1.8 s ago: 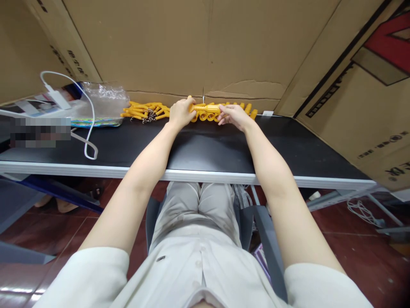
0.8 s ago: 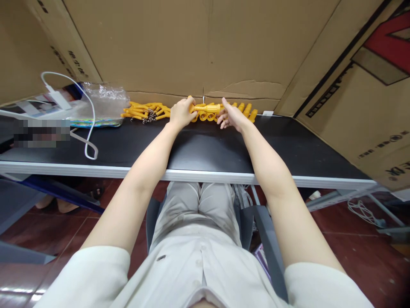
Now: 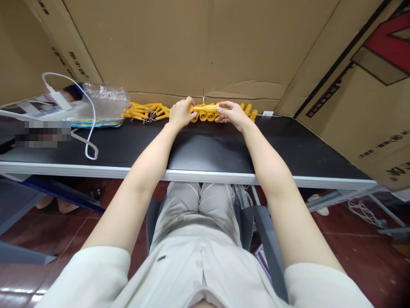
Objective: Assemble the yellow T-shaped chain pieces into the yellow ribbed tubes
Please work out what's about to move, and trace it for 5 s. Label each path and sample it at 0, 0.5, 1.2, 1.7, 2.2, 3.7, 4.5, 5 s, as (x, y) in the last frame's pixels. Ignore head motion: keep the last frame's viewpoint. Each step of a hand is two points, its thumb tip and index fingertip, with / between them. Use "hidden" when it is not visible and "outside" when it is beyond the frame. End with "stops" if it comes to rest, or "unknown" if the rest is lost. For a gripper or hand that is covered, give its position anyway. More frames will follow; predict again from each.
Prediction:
yellow ribbed tube: (211, 108) (212, 108) (224, 102) hidden hidden hidden hidden hidden
yellow T-shaped piece: (197, 108) (197, 108) (215, 95) hidden hidden hidden hidden hidden
left hand: (194, 113)/(195, 105) (195, 114)/(196, 104) (190, 117)/(193, 102) (191, 117)/(194, 108) (192, 117)/(194, 109) (180, 111)/(181, 105) (160, 111)/(146, 111) unknown
right hand: (213, 108)/(214, 106) (211, 105)/(216, 109) (220, 107)/(220, 95) (215, 120)/(212, 106) (224, 121)/(231, 101) (229, 123)/(228, 116) stops

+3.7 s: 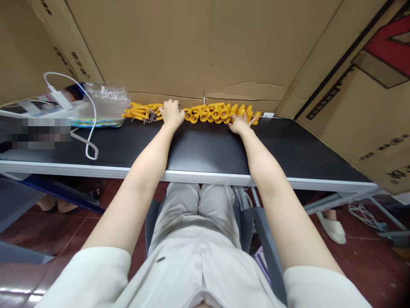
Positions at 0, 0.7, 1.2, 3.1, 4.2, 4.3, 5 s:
yellow ribbed tube: hidden hidden hidden (234, 111) (216, 113) stops
yellow T-shaped piece: hidden hidden hidden (186, 107) (199, 113) (198, 114) (198, 110)
left hand: (180, 112)/(181, 106) (161, 112)/(146, 111) unknown
right hand: (229, 124)/(229, 118) (229, 124)/(228, 118) (229, 124)/(229, 117) (229, 121)/(231, 112) (216, 119)/(214, 106) (213, 120)/(213, 106) (210, 98)/(219, 113)

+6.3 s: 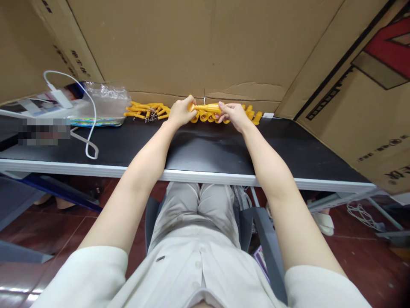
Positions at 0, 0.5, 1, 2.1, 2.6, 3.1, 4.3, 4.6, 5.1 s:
left hand: (193, 113)/(197, 106) (193, 112)/(197, 104) (196, 113)/(196, 107) (197, 113)/(197, 105) (197, 113)/(197, 105) (197, 114)/(199, 104) (192, 113)/(195, 110) (192, 114)/(195, 114) (180, 110)/(181, 102)
right hand: (210, 98)/(217, 111) (216, 94)/(220, 109) (213, 97)/(214, 113) (209, 109)/(217, 111) (211, 103)/(216, 113) (213, 94)/(213, 109) (211, 106)/(213, 97) (241, 110)/(248, 94) (237, 123)/(242, 111)

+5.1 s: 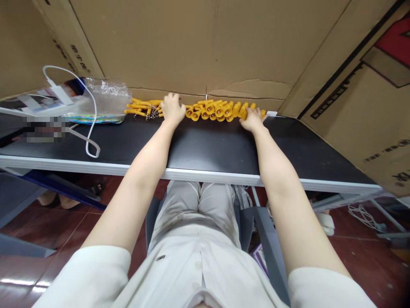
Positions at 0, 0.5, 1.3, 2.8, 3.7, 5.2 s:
yellow ribbed tube: hidden hidden (243, 111) (243, 111) (221, 111) (218, 105)
yellow T-shaped piece: hidden hidden hidden (181, 117) (200, 108) (200, 105)
left hand: (181, 107)/(183, 100) (165, 111)/(156, 105) (163, 101)/(165, 99) (177, 125)/(180, 117) (193, 111)/(198, 108) (196, 110)/(199, 102)
right hand: (240, 121)/(245, 109) (237, 124)/(244, 108) (235, 124)/(243, 108) (241, 116)/(242, 112) (222, 113)/(218, 108) (217, 93)/(222, 111)

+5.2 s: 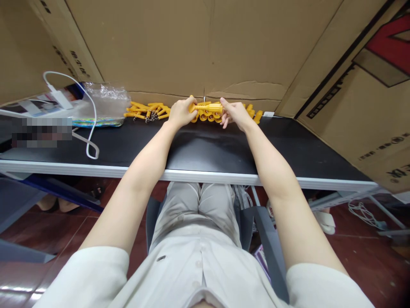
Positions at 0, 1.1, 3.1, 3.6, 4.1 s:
yellow ribbed tube: (215, 107) (216, 107) (200, 102) hidden hidden
yellow T-shaped piece: (198, 107) (200, 107) (192, 95) hidden hidden
left hand: (194, 112)/(197, 104) (196, 113)/(199, 104) (178, 111)/(177, 100) (185, 125)/(186, 111) unknown
right hand: (215, 95)/(219, 113) (221, 91)/(213, 112) (202, 106)/(194, 100) (208, 109)/(205, 95) (248, 119)/(246, 112)

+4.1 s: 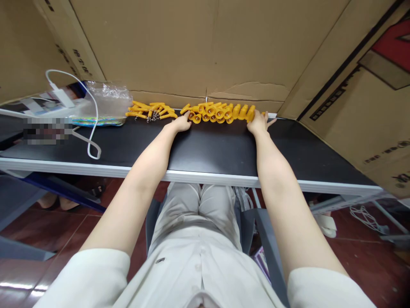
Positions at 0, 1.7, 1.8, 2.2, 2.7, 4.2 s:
yellow ribbed tube: (251, 113) (251, 113) (251, 113) (251, 113) (249, 114) (218, 111)
yellow T-shaped piece: hidden hidden (142, 108) (136, 94) (187, 108) (201, 110)
right hand: (250, 120)/(248, 113) (246, 120)/(247, 114) (246, 119)/(247, 115) (246, 120)/(246, 113) (246, 120)/(249, 112) (214, 117)/(212, 109)

